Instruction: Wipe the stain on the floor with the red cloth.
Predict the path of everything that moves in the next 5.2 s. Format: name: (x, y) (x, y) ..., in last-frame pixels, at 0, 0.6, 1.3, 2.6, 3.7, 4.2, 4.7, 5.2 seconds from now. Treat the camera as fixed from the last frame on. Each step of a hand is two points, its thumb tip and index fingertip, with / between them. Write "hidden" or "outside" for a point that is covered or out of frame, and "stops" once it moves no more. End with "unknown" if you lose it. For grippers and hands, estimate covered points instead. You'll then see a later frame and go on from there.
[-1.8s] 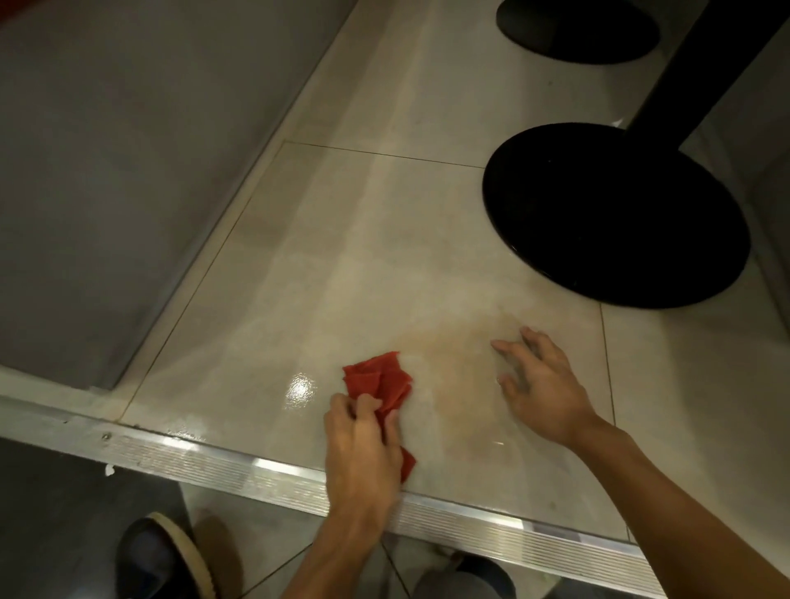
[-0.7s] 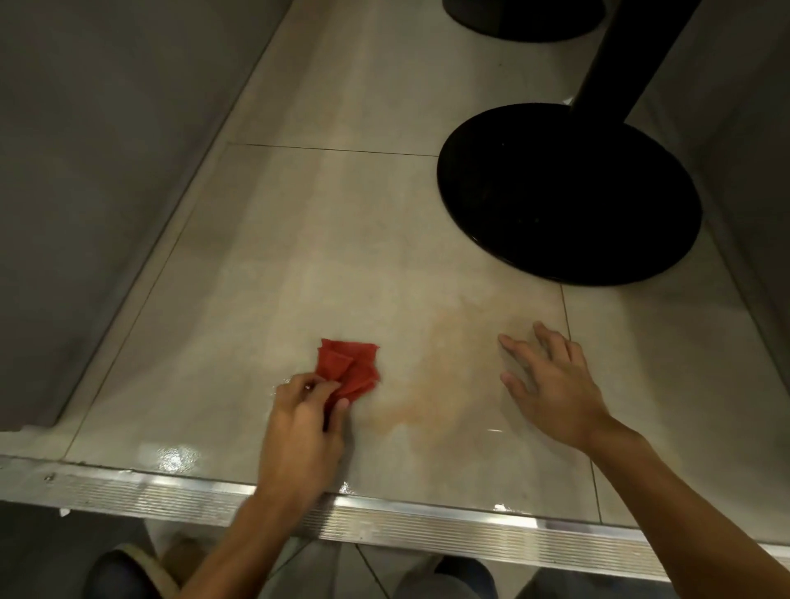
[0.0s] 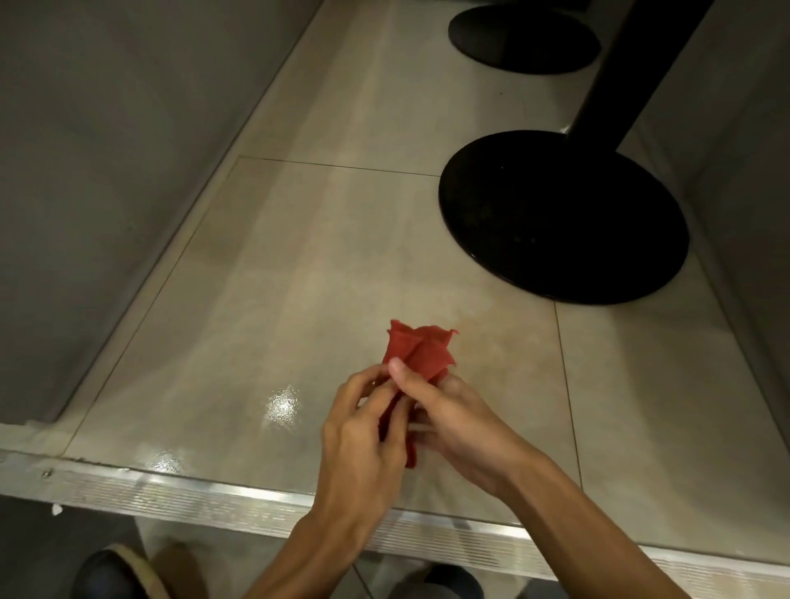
red cloth: (416, 363) (450, 242) (459, 306) (441, 331) (438, 460) (465, 324) (439, 386) (465, 295)
left hand: (403, 392)/(410, 367) (356, 358)/(343, 318) (355, 357)/(341, 316) (345, 354)/(341, 315) stops
right hand: (390, 363)/(373, 383) (470, 263)/(460, 247) (464, 321)/(463, 292) (452, 348)/(437, 306) (467, 473)/(419, 448) (468, 337)/(459, 308) (465, 391)/(437, 368) (486, 307)/(465, 285)

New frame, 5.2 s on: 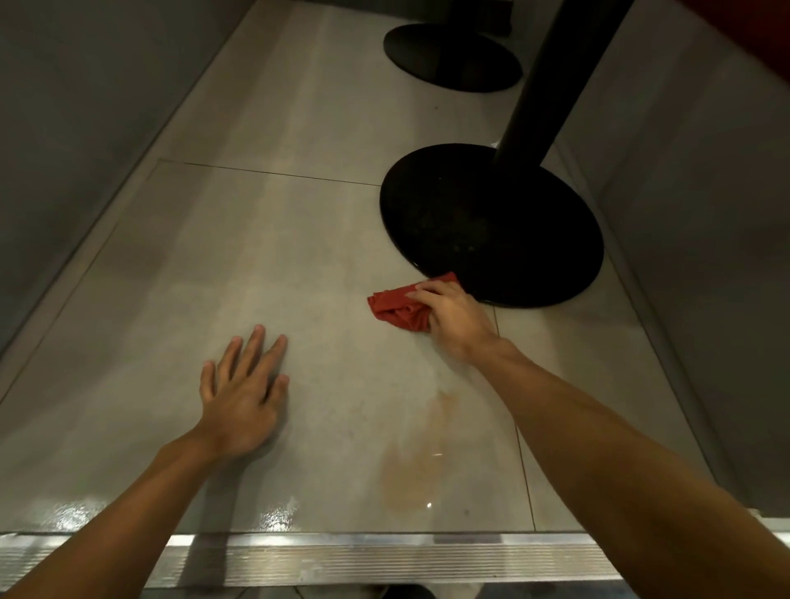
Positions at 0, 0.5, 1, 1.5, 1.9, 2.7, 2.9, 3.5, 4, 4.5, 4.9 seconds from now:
red cloth: (410, 304) (440, 304) (390, 423) (422, 313) (419, 367) (419, 489) (470, 485) (649, 432) (627, 465) (522, 458) (478, 447)
left hand: (282, 376)/(282, 336) (284, 377)/(283, 336) (282, 377)/(282, 336) (284, 376)/(282, 337) (284, 376)/(282, 338) (283, 378)/(283, 339) (283, 378)/(281, 338) (413, 389)/(417, 349) (410, 381)/(420, 345) stops
right hand: (431, 315)/(409, 293) (440, 322)/(442, 294) (406, 455)/(385, 414) (437, 326)/(423, 301) (430, 392)/(419, 359) (461, 516)/(412, 501) (506, 517)/(463, 500) (661, 434)/(637, 410) (617, 488)/(622, 471) (523, 491)/(526, 458) (463, 485)/(467, 450)

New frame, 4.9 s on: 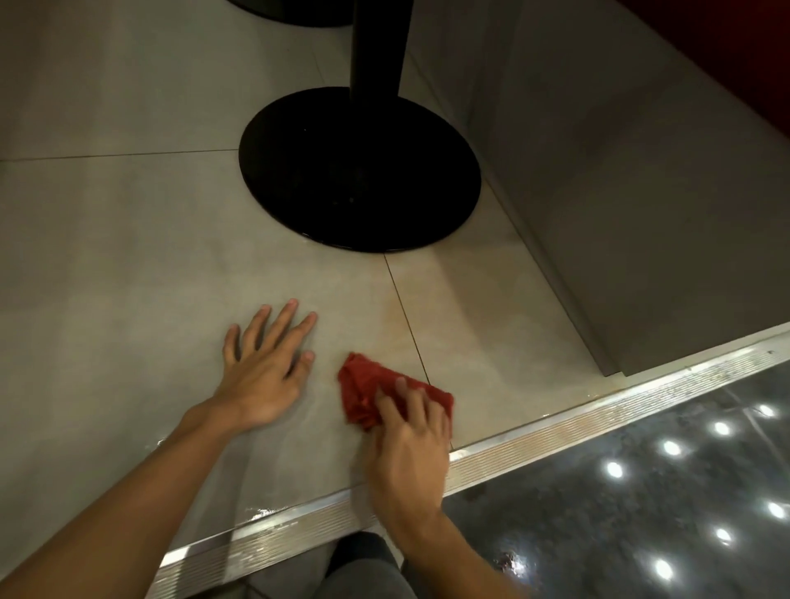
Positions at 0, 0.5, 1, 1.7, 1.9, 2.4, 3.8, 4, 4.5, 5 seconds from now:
red cloth: (386, 393) (334, 374) (308, 345) (412, 437) (440, 440) (545, 385) (330, 450) (323, 477) (490, 452) (428, 414)
left hand: (308, 349)/(311, 312) (234, 361)/(244, 329) (229, 378)/(233, 338) (230, 381)/(234, 341) (229, 385)/(235, 343) (239, 390)/(240, 347) (279, 398)/(286, 355) (275, 395)/(286, 353) (289, 406)/(297, 362) (296, 414)/(293, 373)
right hand: (378, 433)/(378, 399) (365, 381)/(346, 363) (313, 375)/(291, 348) (430, 456)/(405, 441) (453, 458)/(434, 444) (577, 409)/(555, 389) (355, 473)/(318, 450) (355, 513)/(317, 498) (521, 470)/(488, 457) (456, 421)/(432, 409)

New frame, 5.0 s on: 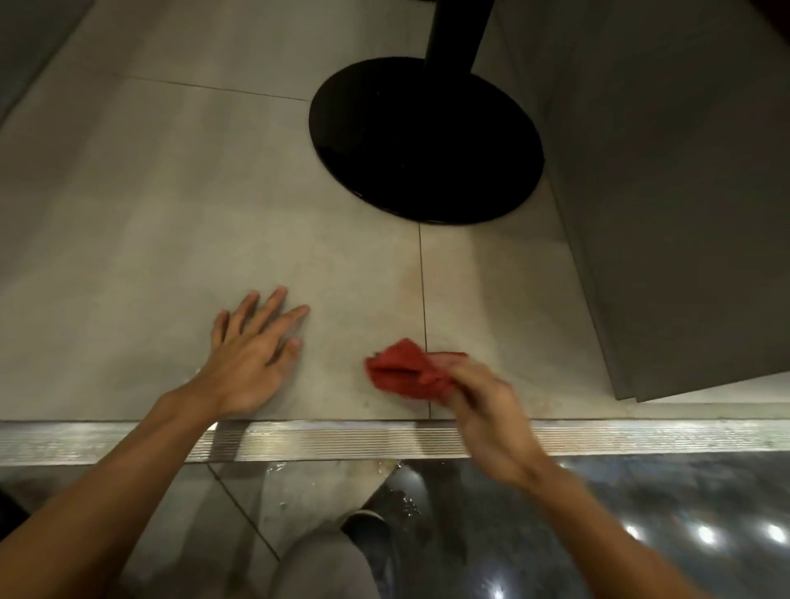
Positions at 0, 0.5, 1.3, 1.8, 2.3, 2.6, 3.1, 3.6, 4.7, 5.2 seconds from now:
red cloth: (413, 373) (455, 416) (540, 358) (555, 357) (468, 393) (437, 378) (476, 364) (376, 395) (360, 409) (440, 382)
left hand: (295, 341)/(305, 307) (297, 342)/(306, 307) (360, 275)/(368, 262) (342, 279)/(355, 255) (341, 288)/(351, 258) (342, 286)/(353, 256) (342, 289)/(351, 255) (342, 288)/(351, 254) (337, 279)/(351, 253) (338, 281)/(350, 253)
right hand: (439, 389)/(418, 368) (486, 448)/(453, 420) (566, 369)/(547, 351) (553, 386)/(558, 361) (449, 420)/(464, 399) (458, 395)/(448, 382) (461, 376)/(485, 349) (388, 427)/(366, 391) (371, 427)/(348, 408) (466, 388)/(448, 371)

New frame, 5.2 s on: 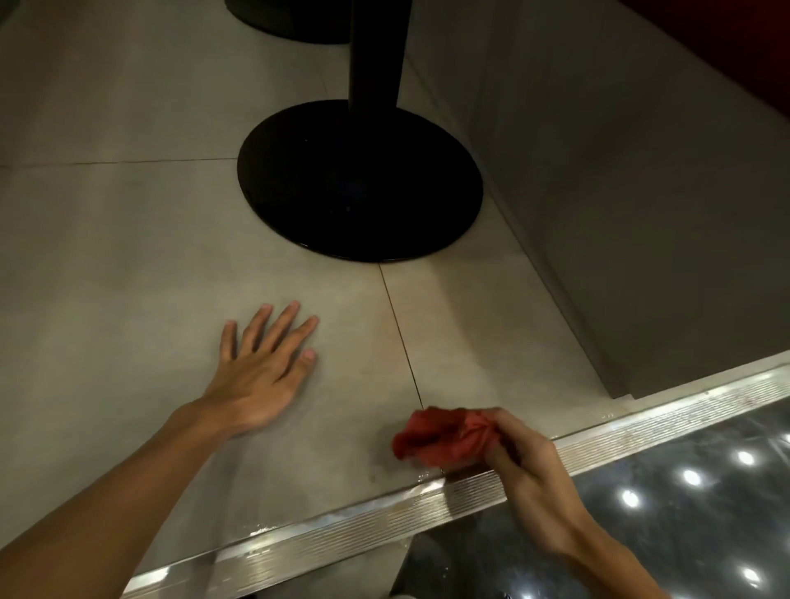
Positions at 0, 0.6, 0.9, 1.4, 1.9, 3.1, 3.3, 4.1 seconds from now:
red cloth: (447, 437) (412, 472) (395, 306) (322, 282) (369, 354) (264, 272) (310, 319) (439, 447)
left hand: (309, 349)/(315, 313) (309, 350)/(316, 314) (310, 349)/(315, 311) (291, 343)/(289, 301) (292, 343)/(290, 303) (225, 333)/(233, 298) (225, 337)/(234, 301) (234, 341)/(235, 307)
right hand: (474, 436)/(454, 425) (424, 489)/(398, 460) (423, 313)/(396, 294) (340, 299)/(313, 277) (381, 373)/(359, 356) (288, 280)/(263, 269) (329, 333)/(303, 321) (469, 429)/(445, 421)

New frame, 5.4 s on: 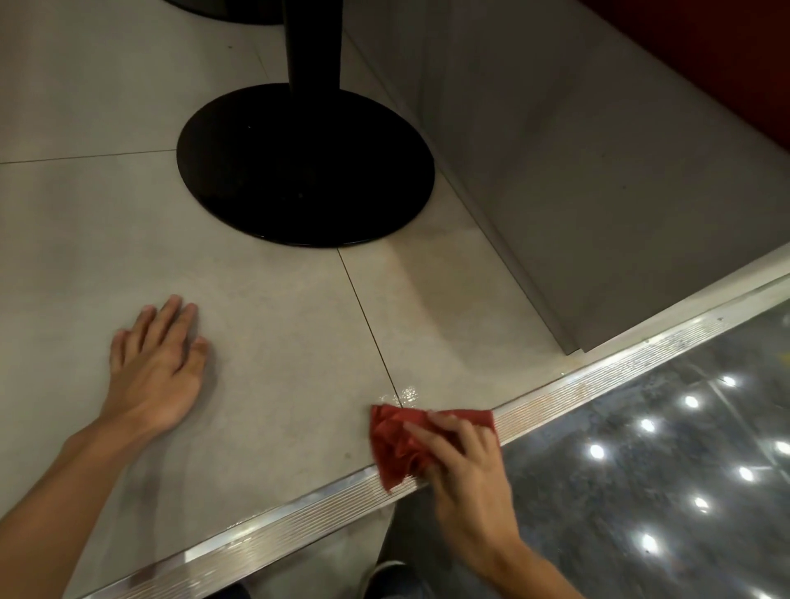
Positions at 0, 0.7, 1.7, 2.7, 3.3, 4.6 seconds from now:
red cloth: (417, 442) (461, 346) (424, 197) (434, 220) (439, 210) (426, 191)
left hand: (198, 338)/(189, 306) (280, 316)/(295, 291) (347, 217)/(349, 200) stops
right hand: (419, 466)/(406, 423) (481, 327)/(464, 309) (450, 218)/(440, 188) (441, 204)/(441, 196) (448, 219)/(440, 182) (447, 195)/(456, 178)

